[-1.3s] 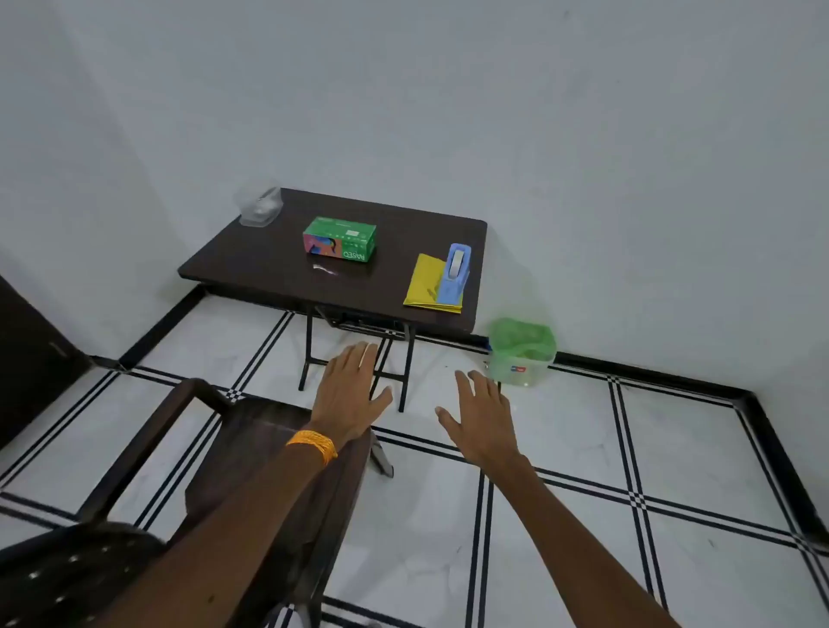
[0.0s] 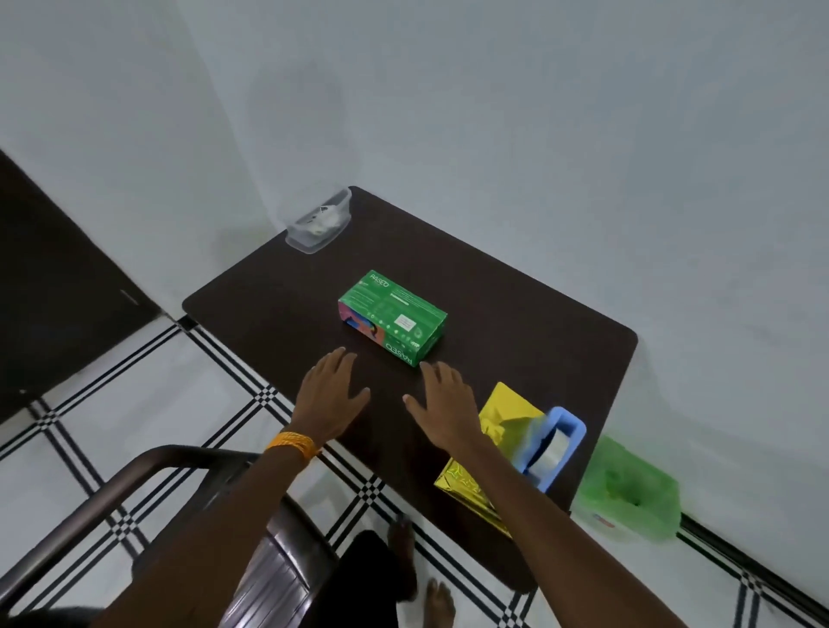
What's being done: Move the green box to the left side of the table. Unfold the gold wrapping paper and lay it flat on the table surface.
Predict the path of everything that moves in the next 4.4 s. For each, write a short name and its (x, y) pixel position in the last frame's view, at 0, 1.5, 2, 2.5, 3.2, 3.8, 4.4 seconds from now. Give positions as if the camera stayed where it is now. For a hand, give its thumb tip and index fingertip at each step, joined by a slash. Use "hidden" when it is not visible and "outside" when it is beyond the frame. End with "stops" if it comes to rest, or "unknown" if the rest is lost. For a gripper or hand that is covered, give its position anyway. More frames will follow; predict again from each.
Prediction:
green Paseo tissue box: (392, 317) (435, 292) (444, 289) (376, 290) (301, 255) (296, 244) (296, 244)
blue tape dispenser: (549, 448) (549, 448) (549, 448) (549, 448) (549, 448) (549, 448) (535, 458)
left hand: (368, 389)/(351, 352) (408, 277)/(404, 267) (399, 270)/(401, 257) (311, 300)/(312, 304) (224, 275)/(231, 279) (344, 341)/(348, 327) (472, 438)/(476, 415)
right hand: (407, 392)/(425, 362) (430, 291)/(453, 281) (425, 294)/(435, 290) (335, 315)/(345, 313) (251, 285)/(265, 280) (376, 356)/(398, 346) (507, 466)/(560, 499)

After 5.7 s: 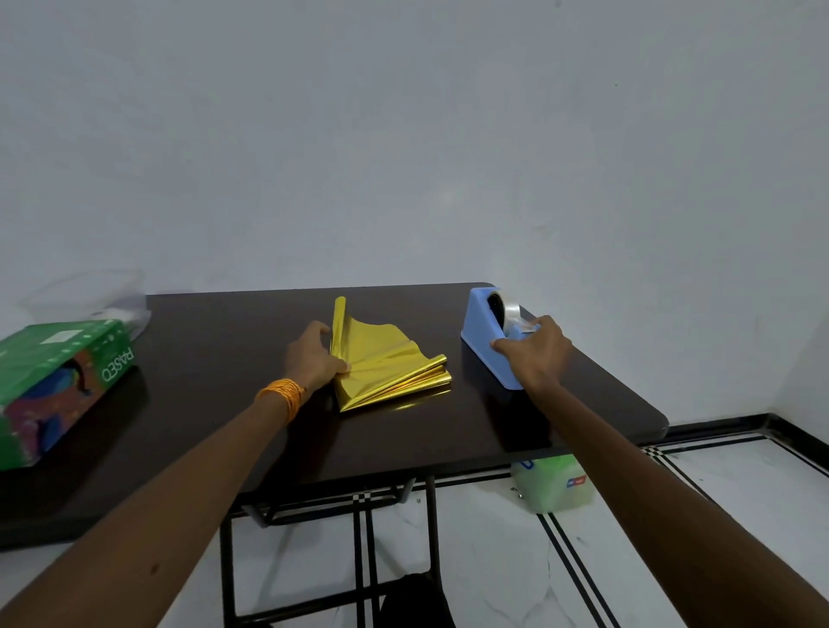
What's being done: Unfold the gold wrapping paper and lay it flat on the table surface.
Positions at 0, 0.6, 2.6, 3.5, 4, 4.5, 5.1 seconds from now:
gold foil wrapping paper: (385, 363) (389, 366) (337, 361) (315, 419) (316, 428) stops
left hand: (350, 368)/(328, 335) (385, 346)/(384, 351) (197, 369)/(199, 361) (212, 306)/(220, 311) (264, 399)/(253, 387) (270, 370)/(252, 352) (250, 342)/(230, 321)
right hand: (494, 341)/(526, 334) (440, 328)/(447, 331) (382, 288)/(362, 321) (285, 423)/(302, 407) (350, 401)/(346, 367) (337, 367)/(352, 348) (303, 342)/(327, 336)

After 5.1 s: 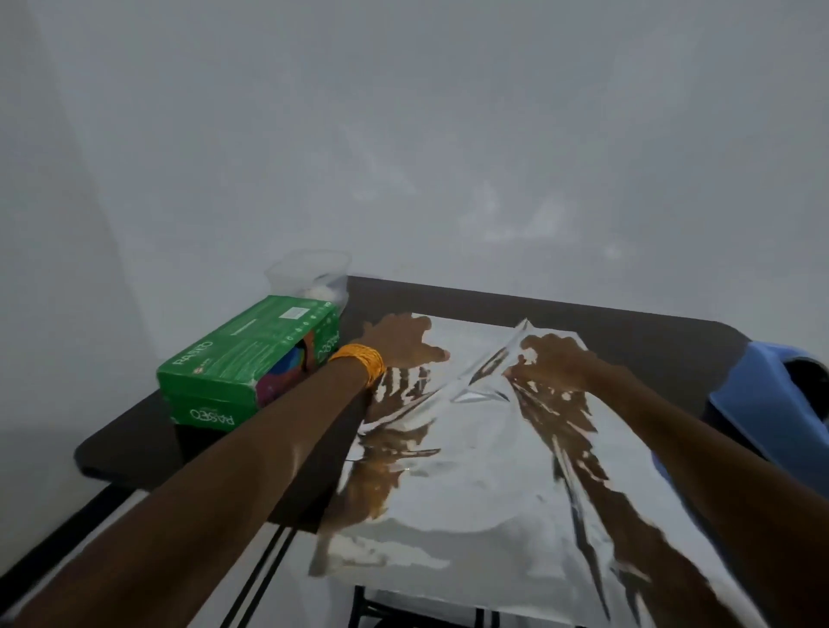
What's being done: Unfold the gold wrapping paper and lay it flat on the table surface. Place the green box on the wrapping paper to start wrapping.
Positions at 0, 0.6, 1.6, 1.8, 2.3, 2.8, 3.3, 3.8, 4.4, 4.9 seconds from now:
green Paseo tissue box: (250, 359) (277, 357) (520, 363) (518, 367) (518, 370) (518, 370) (518, 370) (518, 370) (518, 370) (522, 361)
gold foil wrapping paper: (486, 453) (496, 457) (496, 457) (496, 457) (497, 462) (496, 477) (491, 450) (492, 460) (495, 453) (505, 438)
left hand: (448, 351)/(425, 321) (305, 366)/(259, 305) (493, 373)/(461, 326) (490, 362)/(459, 331) (424, 318)/(416, 311) (428, 328)/(429, 318) (428, 273)/(427, 272) (407, 304)/(424, 292) (475, 335)/(476, 292) (506, 367)/(488, 339)
right hand: (499, 362)/(519, 358) (356, 319)/(374, 305) (583, 349)/(580, 363) (583, 351)/(584, 372) (581, 325)/(579, 325) (541, 334)/(543, 336) (558, 299)/(564, 290) (593, 332)/(584, 332) (603, 320)/(591, 325) (540, 368)/(533, 321)

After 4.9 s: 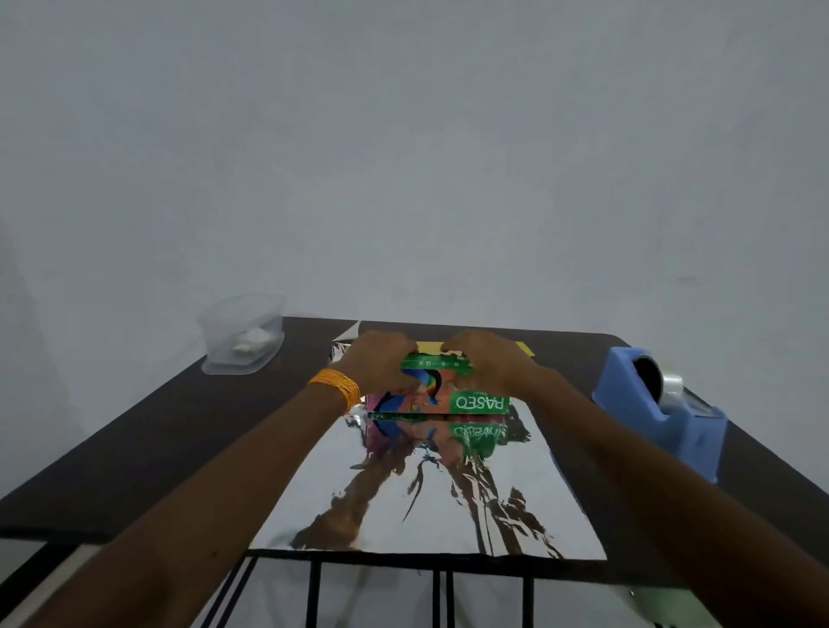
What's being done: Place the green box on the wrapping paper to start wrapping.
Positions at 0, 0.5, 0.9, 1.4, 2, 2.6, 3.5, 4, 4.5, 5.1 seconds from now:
green Paseo tissue box: (438, 381) (438, 384) (435, 392) (443, 390) (443, 397) (448, 394) (442, 394) (439, 398) (433, 396) (440, 398)
left hand: (422, 387)/(407, 364) (416, 383)/(412, 354) (390, 390)/(381, 351) (428, 381)/(422, 345) (435, 387)/(437, 348) (434, 384)/(440, 356) (433, 381)/(442, 356) (427, 383)/(440, 361) (424, 380)/(425, 348) (423, 377)/(426, 364)
right hand: (450, 385)/(443, 345) (457, 384)/(458, 361) (460, 388)/(460, 365) (458, 384)/(459, 358) (461, 387)/(460, 365) (474, 384)/(550, 361) (483, 411)/(520, 376) (514, 376)/(545, 312) (460, 387)/(458, 373) (462, 384)/(459, 370)

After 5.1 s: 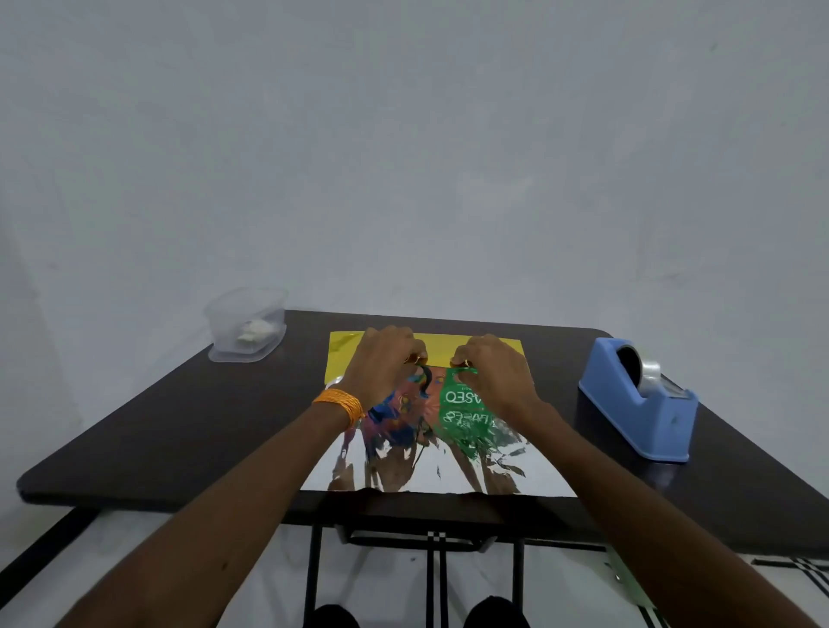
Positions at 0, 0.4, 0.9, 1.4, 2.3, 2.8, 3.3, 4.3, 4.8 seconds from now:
green Paseo tissue box: (437, 385) (436, 375) (442, 379) (435, 377) (440, 380) (439, 381) (439, 381) (431, 379) (421, 380)
left hand: (420, 365)/(424, 353) (423, 359)/(425, 347) (435, 363)/(428, 349) (428, 357)/(428, 347) (440, 359)/(445, 343) (441, 359)/(445, 341) (438, 358)/(444, 341) (422, 360)/(427, 342) (348, 368)/(363, 346)
right hand: (458, 371)/(455, 358) (458, 362)/(456, 353) (460, 363)/(457, 355) (455, 361)/(454, 353) (462, 391)/(522, 348) (475, 403)/(528, 345) (470, 411)/(516, 342) (449, 358)/(449, 357) (450, 359)/(449, 356)

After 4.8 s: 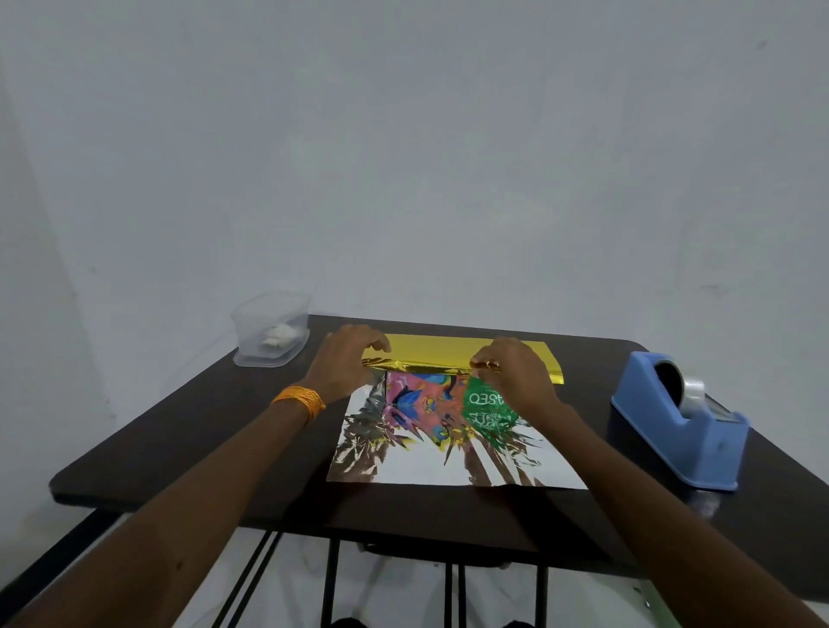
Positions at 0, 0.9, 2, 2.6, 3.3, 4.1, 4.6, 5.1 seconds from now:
green Paseo tissue box: (444, 390) (462, 391) (463, 391) (458, 390) (463, 390) (441, 391) (459, 389) (463, 392)
left hand: (370, 376)/(386, 353) (456, 368)/(458, 358) (461, 365)/(456, 358) (459, 362)/(455, 353) (460, 366)/(455, 359) (398, 376)/(400, 357) (457, 369)/(467, 355) (450, 365)/(461, 358)
right hand: (475, 369)/(474, 366) (479, 374)/(478, 359) (518, 415)/(518, 410) (505, 417)/(503, 399) (514, 373)/(511, 364) (466, 370)/(468, 361) (467, 373)/(466, 364) (545, 371)/(553, 362)

